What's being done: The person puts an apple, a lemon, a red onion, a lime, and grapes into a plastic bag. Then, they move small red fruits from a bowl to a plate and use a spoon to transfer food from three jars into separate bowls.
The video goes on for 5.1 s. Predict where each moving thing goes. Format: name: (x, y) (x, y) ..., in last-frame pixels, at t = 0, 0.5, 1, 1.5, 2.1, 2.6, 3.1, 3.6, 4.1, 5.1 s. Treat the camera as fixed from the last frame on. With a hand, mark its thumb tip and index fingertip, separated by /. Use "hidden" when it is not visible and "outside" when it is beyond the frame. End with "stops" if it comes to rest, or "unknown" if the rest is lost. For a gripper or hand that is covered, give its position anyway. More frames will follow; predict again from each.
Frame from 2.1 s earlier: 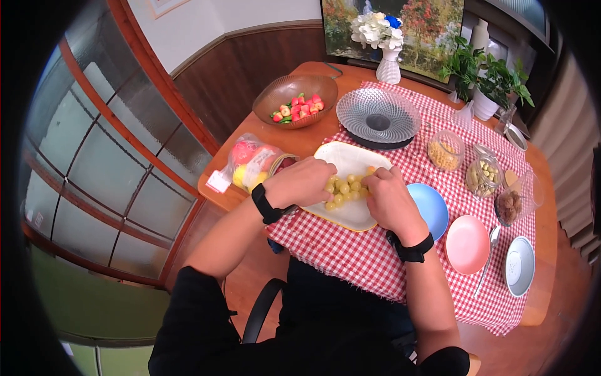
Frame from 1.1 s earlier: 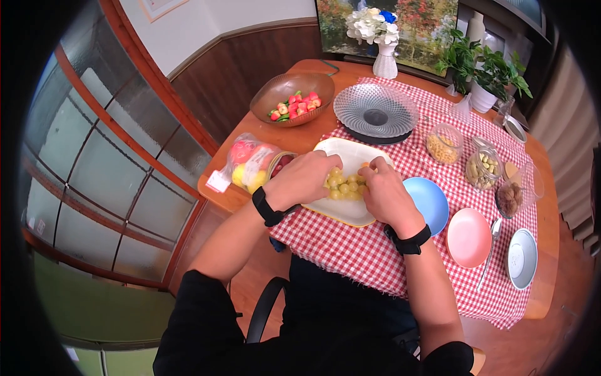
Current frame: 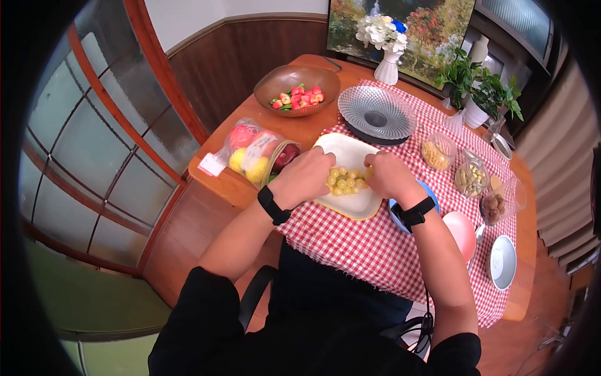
left hand: (322, 184)/(328, 168) (334, 177)/(334, 165) (332, 179)/(335, 166) (331, 189)/(333, 181) (327, 176)/(334, 166) (337, 162)/(335, 150) (327, 181)/(331, 166) (328, 184)/(336, 160) (335, 161)/(335, 154) (331, 179)/(341, 166)
right hand: (375, 176)/(370, 167) (369, 184)/(359, 168) (372, 174)/(356, 163) (367, 177)/(362, 175) (364, 179)/(366, 171) (353, 175)/(364, 164) (369, 184)/(367, 173) (366, 183)/(366, 176) (362, 172)/(366, 163) (373, 185)/(371, 180)

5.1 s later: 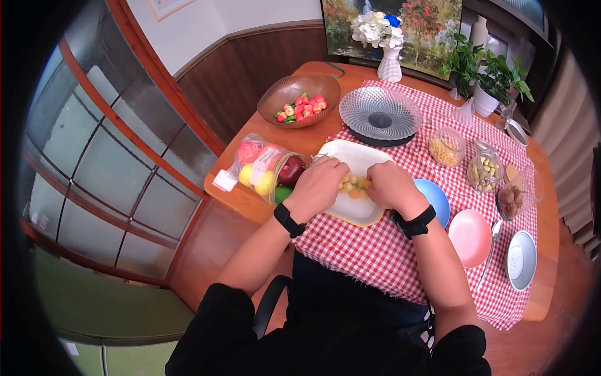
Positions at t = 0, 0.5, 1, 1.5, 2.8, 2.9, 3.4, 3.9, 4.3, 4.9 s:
left hand: (334, 187)/(343, 173) (340, 186)/(343, 171) (328, 195)/(336, 175) (340, 186)/(334, 171) (337, 168)/(332, 163) (338, 169)/(332, 166) (329, 178)/(329, 164) (335, 191)/(336, 173) (337, 181)/(330, 169) (346, 196)/(350, 177)
right hand: (377, 189)/(375, 184) (379, 186)/(375, 179) (377, 190)/(375, 183) (376, 183)/(374, 177) (375, 178)/(372, 174) (374, 181)/(371, 177) (370, 187)/(366, 183) (366, 188)/(363, 181) (359, 185)/(356, 179) (376, 189)/(369, 178)

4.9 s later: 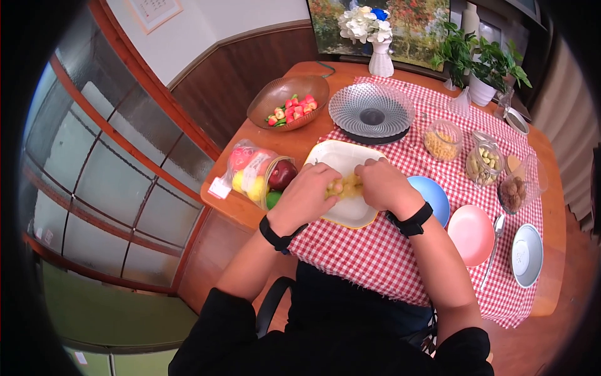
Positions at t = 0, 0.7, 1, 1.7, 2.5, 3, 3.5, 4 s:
bunch of green grapes: (345, 187) (342, 189) (339, 183) (340, 179) (342, 172) (339, 176) (343, 177) (343, 180)
left hand: (337, 198)/(340, 178) (335, 190)/(332, 176) (341, 174)/(330, 169) (333, 203)/(333, 175) (329, 180)/(329, 166) (340, 186)/(325, 166) (334, 188)/(333, 168) (335, 195)/(341, 162)
right hand: (369, 189)/(362, 178) (358, 194)/(357, 175) (353, 191)/(358, 171) (360, 183)/(360, 172) (359, 187)/(359, 175) (360, 188)/(359, 183) (357, 187)/(360, 172) (362, 188)/(359, 170)

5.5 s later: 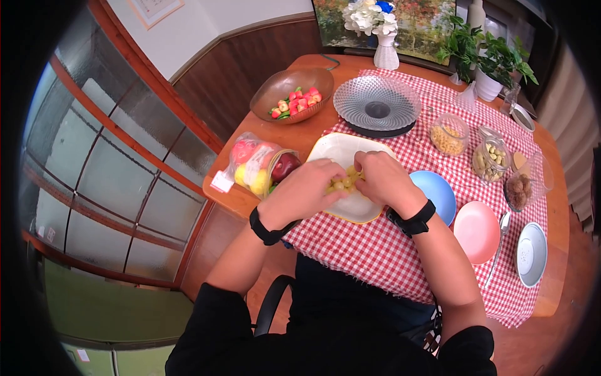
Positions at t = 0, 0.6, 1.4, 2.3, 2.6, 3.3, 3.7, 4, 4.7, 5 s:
bunch of green grapes: (346, 180) (348, 180) (345, 163) (349, 184) (347, 185) (349, 185) (346, 187) (346, 178) (343, 184) (343, 185)
left hand: (337, 199)/(343, 177) (329, 194)/(337, 172) (336, 177)/(327, 153) (333, 195)/(328, 171) (334, 194)/(329, 170) (330, 197)/(326, 174) (330, 196)/(327, 174) (332, 181)/(331, 161) (332, 201)/(328, 178) (335, 198)/(338, 169)
right hand: (364, 180)/(363, 170) (370, 183)/(366, 173) (367, 166)/(361, 157) (366, 184)/(363, 168) (361, 182)/(362, 166) (365, 184)/(364, 172) (361, 188)/(363, 177) (364, 184)/(361, 168) (367, 186)/(362, 174) (365, 194)/(360, 177)

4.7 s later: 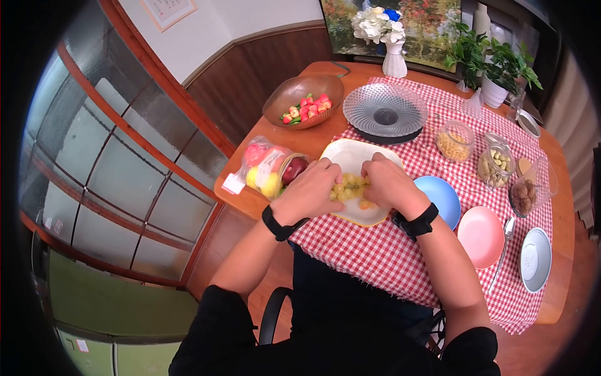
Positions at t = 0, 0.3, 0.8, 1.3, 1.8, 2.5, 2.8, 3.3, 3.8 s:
bunch of green grapes: (351, 188) (351, 189) (349, 174) (348, 184) (355, 190) stops
small red fruit: hidden hidden hidden hidden hidden hidden hidden (356, 91) (390, 103)
left hand: (340, 203)/(336, 181) (343, 201)/(346, 173) (344, 183)/(340, 164) (346, 200)/(344, 174) (322, 154)/(321, 148) (288, 110)/(289, 105) (287, 125)/(283, 118) (351, 97)/(339, 96) (387, 107)/(372, 106)
right hand: (374, 190)/(369, 178) (372, 198)/(367, 181) (369, 177)/(366, 166) (367, 188)/(366, 177) (367, 177)/(369, 174) (415, 188)/(416, 188) (428, 189)/(429, 190) (435, 186)/(437, 186) (434, 190)/(435, 188)

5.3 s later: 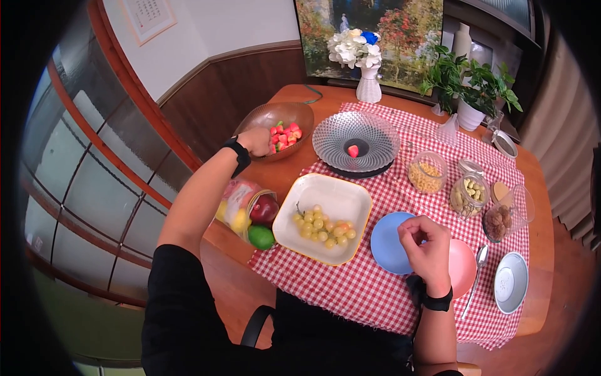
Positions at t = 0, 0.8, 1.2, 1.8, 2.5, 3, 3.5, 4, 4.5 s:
left hand: (266, 154)/(265, 151) (340, 139)/(331, 135) (273, 141)/(276, 135) (271, 147)/(263, 142) (343, 153)/(331, 149) (283, 127)/(283, 123) (276, 150)/(279, 142) (313, 126)/(308, 123) (354, 142)/(353, 136)

